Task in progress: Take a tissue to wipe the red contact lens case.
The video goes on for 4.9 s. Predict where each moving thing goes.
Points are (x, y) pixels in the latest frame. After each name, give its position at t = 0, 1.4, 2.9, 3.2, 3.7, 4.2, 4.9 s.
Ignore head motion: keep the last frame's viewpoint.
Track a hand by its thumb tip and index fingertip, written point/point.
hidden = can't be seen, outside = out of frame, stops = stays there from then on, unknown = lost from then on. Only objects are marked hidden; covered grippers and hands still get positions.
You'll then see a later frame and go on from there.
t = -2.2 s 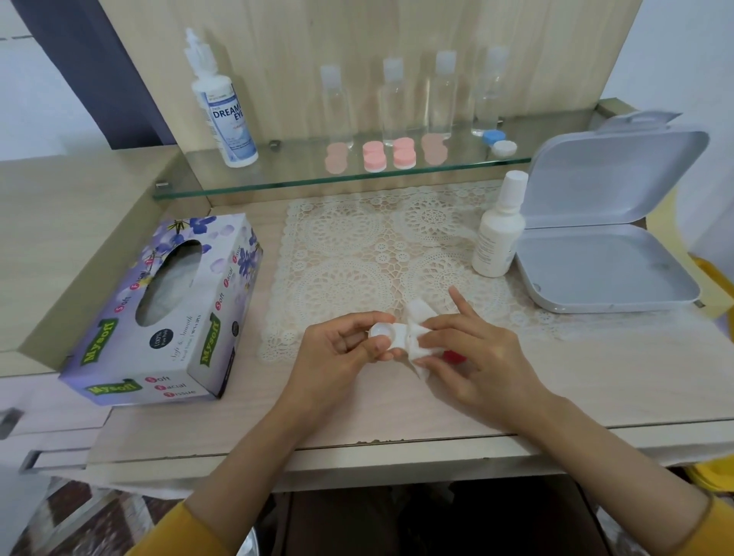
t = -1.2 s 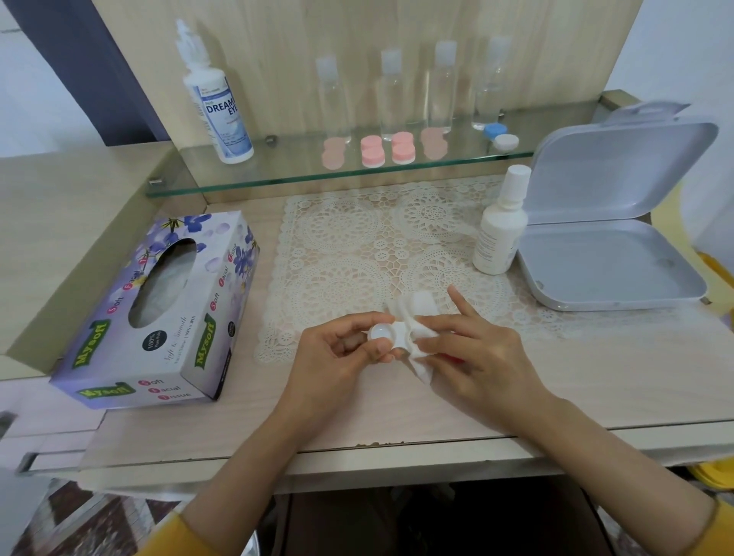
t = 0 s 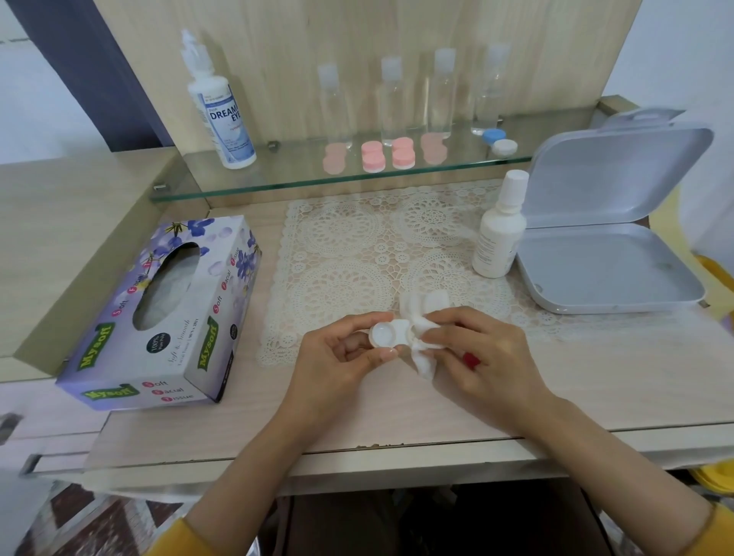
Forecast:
white tissue: (421, 332) (385, 333) (392, 353) (392, 356) (397, 362) (406, 346) (447, 328)
white contact lens case base: (397, 332) (425, 303) (411, 323) (411, 327) (409, 325) (395, 295) (404, 306)
left hand: (399, 352)/(397, 317) (372, 311)/(371, 311) (397, 329)/(400, 307) (398, 327)/(397, 316) (400, 329)/(397, 316) (391, 305)/(389, 283) (404, 318)/(397, 293)
right hand: (428, 335)/(420, 336) (433, 308)/(417, 285) (421, 323)/(419, 307) (418, 330)/(417, 317) (417, 328)/(418, 313) (414, 335)/(432, 336) (418, 318)/(424, 322)

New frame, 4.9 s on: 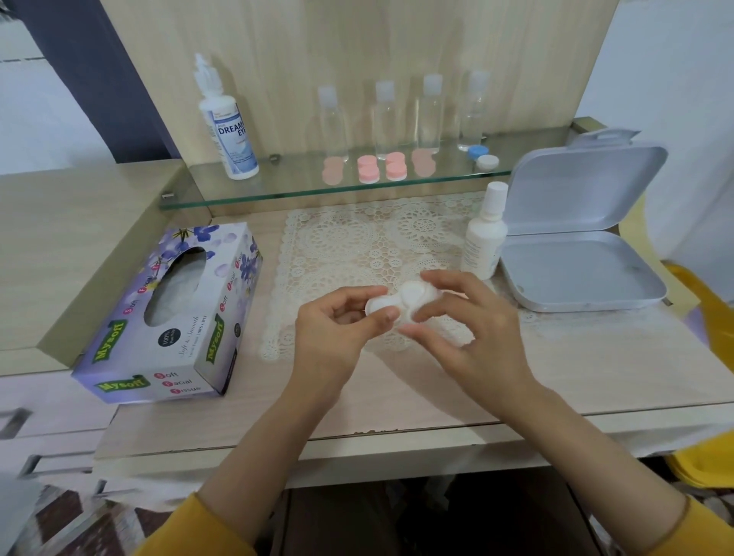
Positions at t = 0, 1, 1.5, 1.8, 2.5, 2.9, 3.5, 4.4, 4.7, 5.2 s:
white tissue: (436, 321) (410, 348) (438, 351) (436, 354) (438, 362) (438, 362) (445, 353) (380, 354) (222, 474) (212, 548)
white contact lens case base: (397, 303) (394, 304) (387, 307) (392, 318) (395, 320) (396, 321) (391, 324) (302, 372) (400, 338) (400, 338)
left hand: (398, 313)/(391, 290) (414, 324)/(393, 291) (392, 313)/(384, 287) (399, 326)/(396, 301) (403, 327)/(403, 304) (402, 324)/(404, 304) (397, 322)/(399, 309) (329, 373)/(328, 347) (117, 535)/(130, 523) outside
right hand: (410, 311)/(415, 316) (411, 306)/(430, 310) (421, 321)/(431, 314) (415, 319)/(437, 309) (412, 321)/(426, 320) (409, 322)/(425, 319) (427, 327)/(425, 297) (353, 330)/(349, 328) (131, 501)/(133, 494) outside

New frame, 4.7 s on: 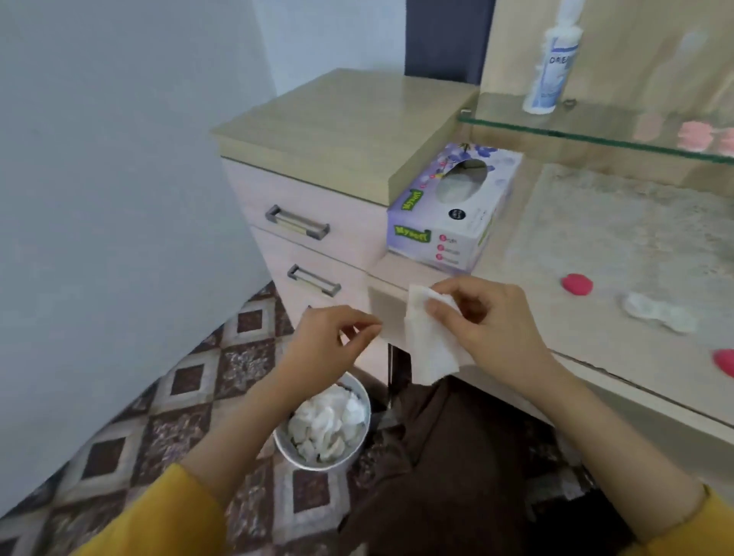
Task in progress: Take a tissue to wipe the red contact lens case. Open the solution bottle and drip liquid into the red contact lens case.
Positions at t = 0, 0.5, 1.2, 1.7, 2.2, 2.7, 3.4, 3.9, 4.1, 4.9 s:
white tissue: (430, 337) (349, 397) (321, 425) (321, 425) (321, 425) hidden hidden hidden hidden hidden
left hand: (377, 327)/(381, 326) (277, 411)/(280, 413) (279, 413)/(278, 406) (289, 387)/(291, 381) (455, 316)/(463, 305) (613, 312)/(607, 265) (619, 315)/(615, 265) (629, 276)/(625, 252) (720, 232)/outside outside
right hand: (422, 302)/(423, 300) (336, 375)/(337, 380) (311, 385)/(319, 393) (294, 376)/(300, 368) (471, 318)/(463, 292) outside outside (733, 281)/outside (726, 289)/outside (718, 297)/outside

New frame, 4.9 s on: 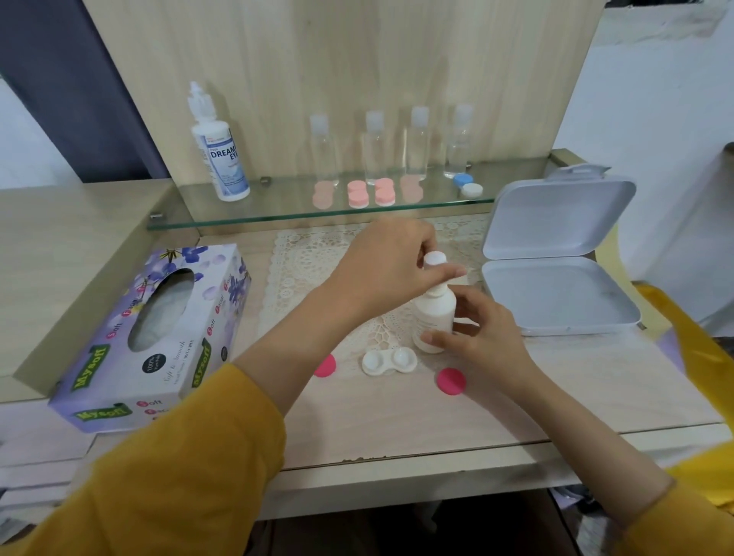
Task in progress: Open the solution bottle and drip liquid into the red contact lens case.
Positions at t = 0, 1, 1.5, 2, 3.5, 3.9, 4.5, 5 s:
small white solution bottle: (434, 319) (447, 305) (429, 328) (423, 323) (455, 326) (455, 324) (458, 327) (464, 316)
white bottle cap: (435, 265) (349, 350) (306, 332) (306, 332) (306, 332) (306, 332) (306, 332) (318, 324)
left hand: (463, 263)/(426, 262) (371, 352)/(360, 329) (382, 370)/(375, 347) (383, 372)/(376, 351) (382, 371)/(375, 348) (383, 371)/(375, 348) (382, 371)/(375, 348) (335, 336)/(329, 314)
right hand: (420, 333)/(433, 294) (439, 334)/(437, 286) (449, 348)/(414, 310) (442, 339)/(403, 312) (475, 355)/(437, 313) (476, 350)/(439, 310) (473, 353)/(442, 311) (454, 330)/(467, 281)

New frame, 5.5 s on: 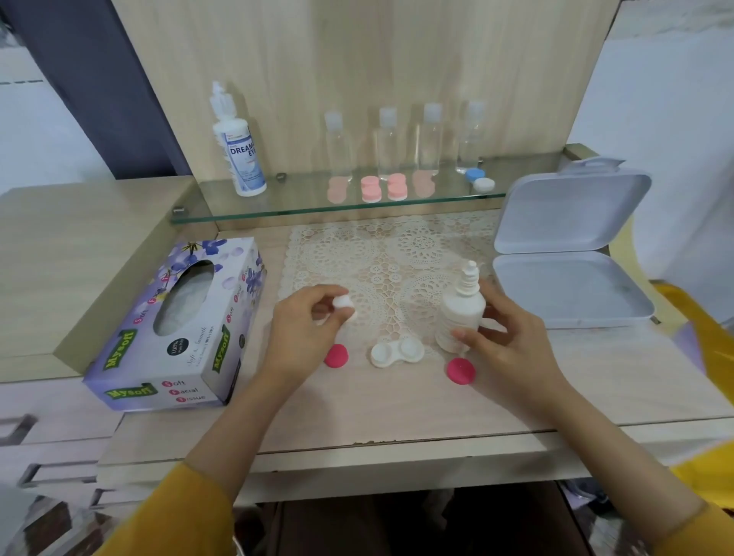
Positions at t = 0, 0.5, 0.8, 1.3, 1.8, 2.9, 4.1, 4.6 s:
red lens case cap: (335, 355) (335, 355) (335, 355) (335, 355) (335, 355) (335, 355) (381, 352) (381, 353)
small white solution bottle: (460, 318) (458, 318) (459, 318) (459, 318) (458, 318) (469, 265) stops
white bottle cap: (343, 305) (474, 258) (471, 267) (471, 271) (471, 268) (479, 221) stops
left hand: (349, 308)/(351, 291) (482, 263)/(485, 239) (470, 270)/(487, 245) (472, 275)/(502, 255) (490, 270)/(484, 249) (342, 322)/(343, 301) (403, 363)/(392, 340) (404, 358)/(387, 340)
right hand: (453, 331)/(460, 275) (451, 332)/(468, 290) (452, 332)/(470, 290) (452, 332)/(470, 291) (452, 331)/(473, 291) (456, 265)/(485, 238) (400, 355)/(398, 343) (400, 358)/(400, 343)

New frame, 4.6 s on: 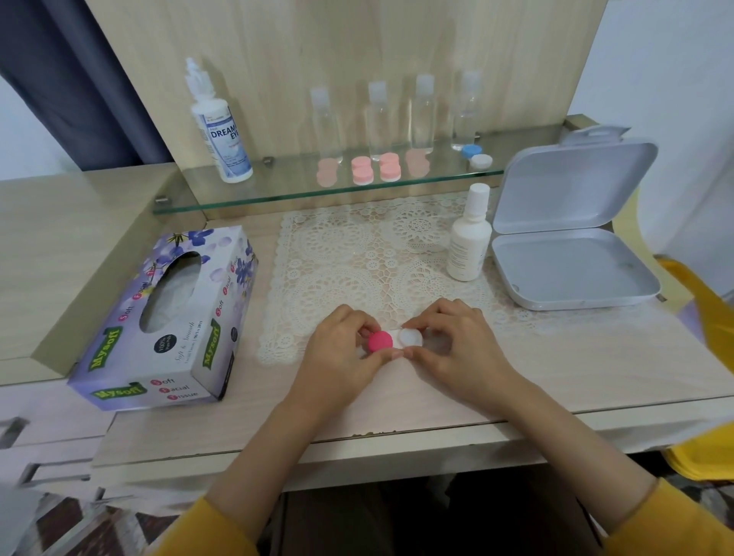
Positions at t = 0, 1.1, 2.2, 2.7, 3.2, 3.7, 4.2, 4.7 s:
red lens case cap: (461, 356) (461, 356) (414, 341) (415, 344) stops
left hand: (402, 347)/(383, 328) (388, 355)/(393, 322) (392, 354)/(393, 330) (390, 357)/(397, 330) (392, 358)/(397, 330) (390, 358)/(395, 332) (393, 360)/(392, 333) (389, 345)/(394, 316)
right hand: (397, 346)/(397, 331) (419, 369)/(419, 329) (405, 346)/(402, 335) (401, 351)/(418, 341) (398, 349)/(420, 334) (407, 359)/(401, 339) (415, 348)/(400, 339) (409, 352)/(397, 346)

